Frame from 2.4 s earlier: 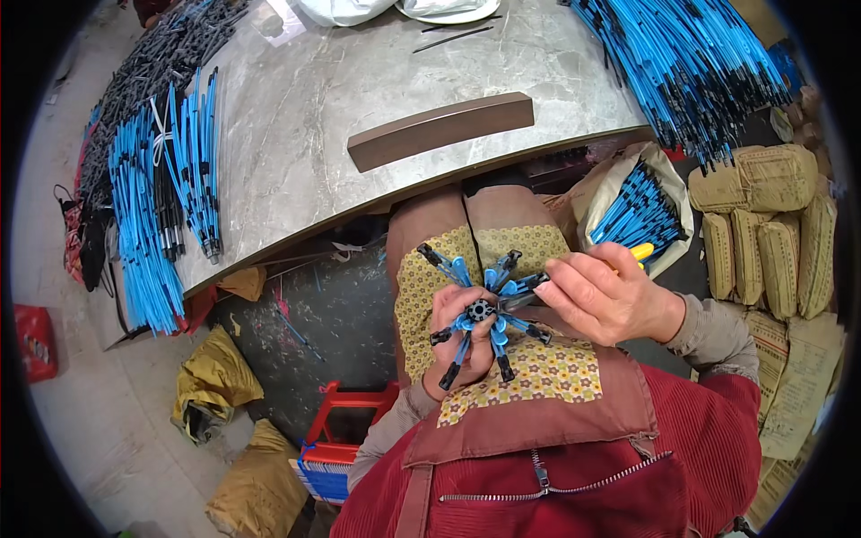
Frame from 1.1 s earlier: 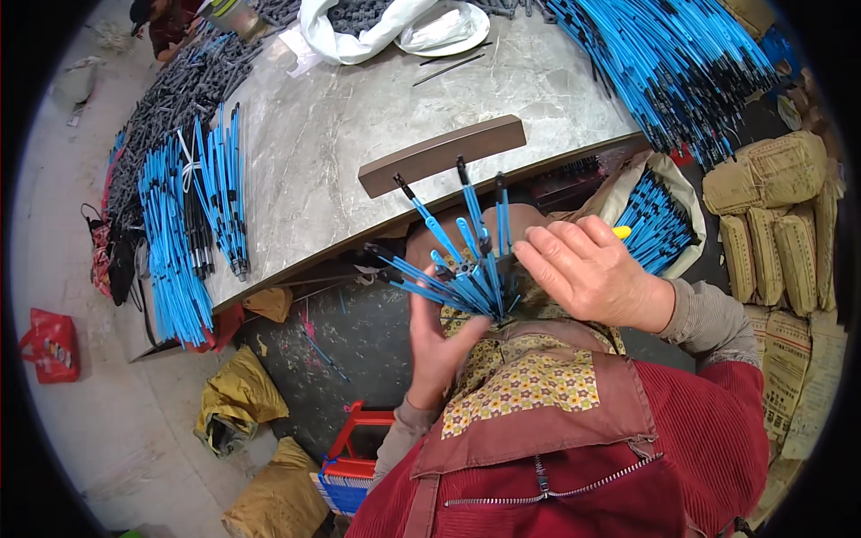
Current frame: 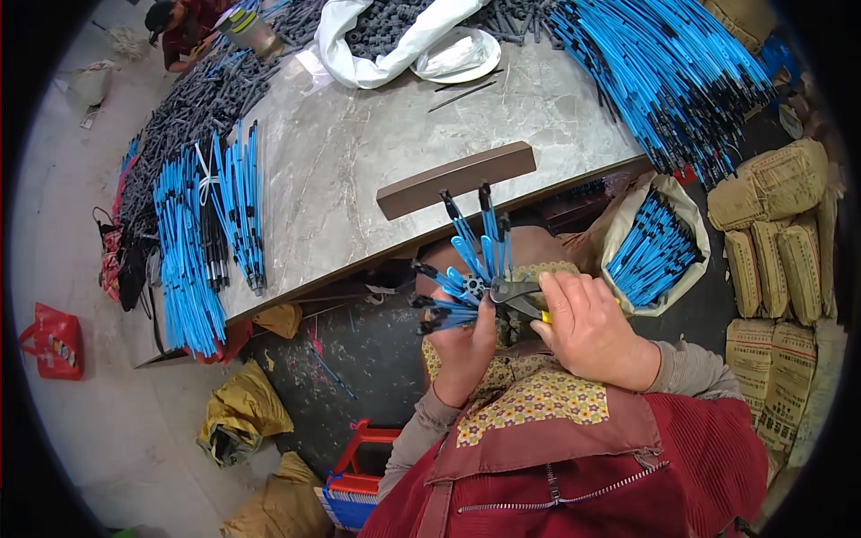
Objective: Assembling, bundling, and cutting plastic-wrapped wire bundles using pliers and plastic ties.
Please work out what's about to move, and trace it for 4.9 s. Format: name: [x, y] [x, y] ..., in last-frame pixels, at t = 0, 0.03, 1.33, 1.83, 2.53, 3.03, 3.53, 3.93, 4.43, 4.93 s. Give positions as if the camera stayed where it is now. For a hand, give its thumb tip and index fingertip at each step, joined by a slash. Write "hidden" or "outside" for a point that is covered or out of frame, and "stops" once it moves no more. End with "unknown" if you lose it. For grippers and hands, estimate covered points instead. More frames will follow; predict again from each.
blue and black umbrella rib assembly: [474, 285] [476, 285] [490, 292] [471, 279] [465, 275] [470, 272] [491, 270] [492, 263] [502, 265] [498, 271]
yellow-handled pliers: [535, 299] [536, 300] [549, 313] [549, 282] [531, 299] [546, 315] [553, 309] [553, 316] [553, 320] [577, 295]
left hand: [490, 293]/[475, 286] [492, 294]/[478, 288] [500, 302]/[490, 282] [492, 293]/[475, 278] [484, 285]/[464, 268] [488, 284]/[481, 266] [498, 286]/[489, 264] [504, 284]/[493, 260] [510, 287]/[505, 264] [513, 289]/[505, 273]
right hand: [541, 325]/[545, 286] [538, 329]/[546, 292] [543, 347]/[547, 336] [561, 293]/[550, 260] [540, 329]/[534, 272] [556, 315]/[521, 317] [554, 332]/[523, 313] [547, 332]/[527, 331] [546, 331]/[533, 338] [567, 317]/[568, 317]

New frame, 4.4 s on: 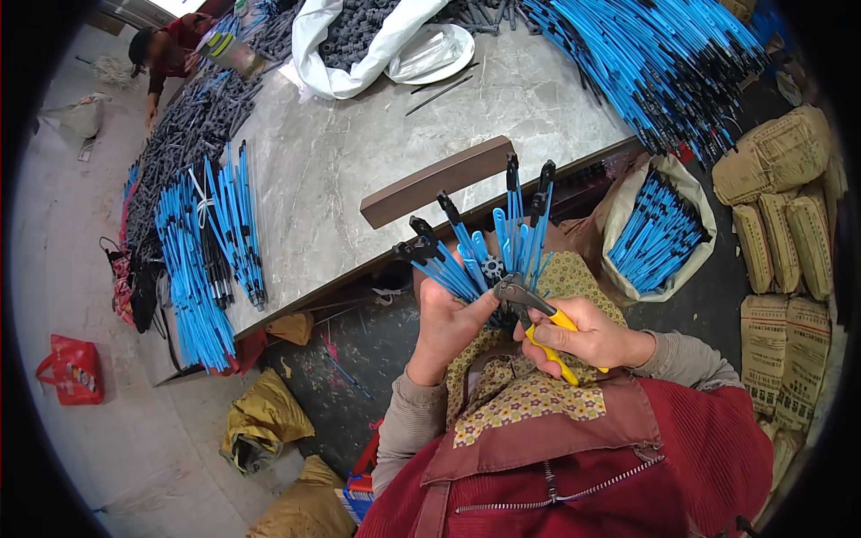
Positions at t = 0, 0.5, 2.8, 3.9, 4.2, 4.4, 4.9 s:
blue and black umbrella rib assembly: [490, 266] [486, 272] [461, 273] [388, 268] [321, 261] [252, 232] [251, 212]
yellow-handled pliers: [543, 320] [566, 293] hidden [526, 111] [501, 75] stops
left hand: [500, 287]/[493, 264] [502, 289]/[494, 274] [480, 289]/[469, 268] [403, 276]/[381, 260] [331, 254]/[309, 241] [250, 189]/[228, 203] [250, 164]/[221, 165]
right hand: [536, 332]/[525, 338] [555, 317]/[559, 316] unknown

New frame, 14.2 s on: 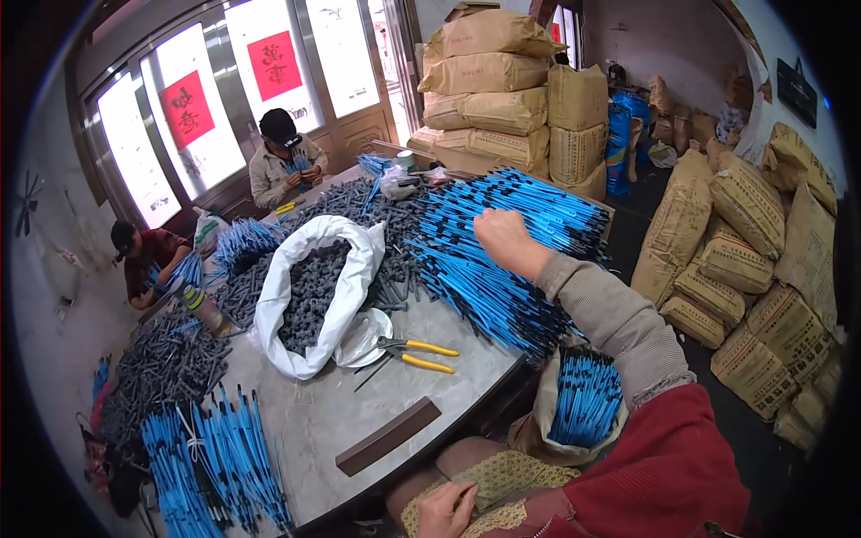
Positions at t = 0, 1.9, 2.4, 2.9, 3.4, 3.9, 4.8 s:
bunch of blue ribs with black tips: hidden [418, 411] [390, 397] [403, 398] [409, 405] [405, 408] [412, 422]
left hand: [474, 491]/[471, 485] [395, 378]/[399, 376] [388, 371]/[368, 364] [388, 369]/[381, 373] [380, 375]/[383, 380] [382, 380]/[388, 385] [384, 394]/[386, 393]
right hand: [481, 236]/[487, 232] [471, 226]/[475, 220] [456, 296]/[464, 286] [442, 377]/[450, 372] [470, 252]/[474, 242] [467, 250]/[476, 239] [470, 212]/[487, 198]

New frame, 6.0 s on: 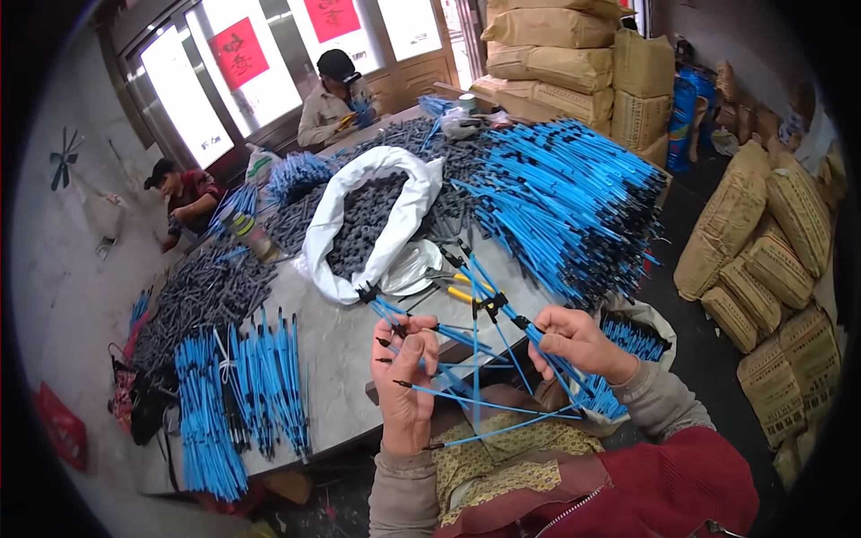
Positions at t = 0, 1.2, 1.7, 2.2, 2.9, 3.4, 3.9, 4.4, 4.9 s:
bunch of blue ribs with black tips: [430, 352] [452, 358] [435, 369] [437, 367] [434, 366] [428, 364] [435, 365] [440, 362] [470, 350]
blue folding rib with black joints: hidden hidden hidden hidden [542, 179] [527, 136] [559, 136] [668, 189] [566, 322]
left hand: [425, 337]/[404, 319] [446, 346]/[444, 334] [417, 350]/[430, 354] [436, 353]/[441, 349] [441, 355]/[441, 344] [427, 349]/[427, 338] [422, 342]/[421, 334] [440, 341]/[428, 329] [496, 358]/[469, 324]
right hand: [541, 338]/[537, 339] [481, 360]/[475, 354] [507, 280]/[510, 277] [540, 184]/[546, 182] [530, 188]/[542, 185] [525, 140]/[532, 142] [556, 142]/[568, 142] [683, 201]/[683, 205] [595, 321]/[584, 328]

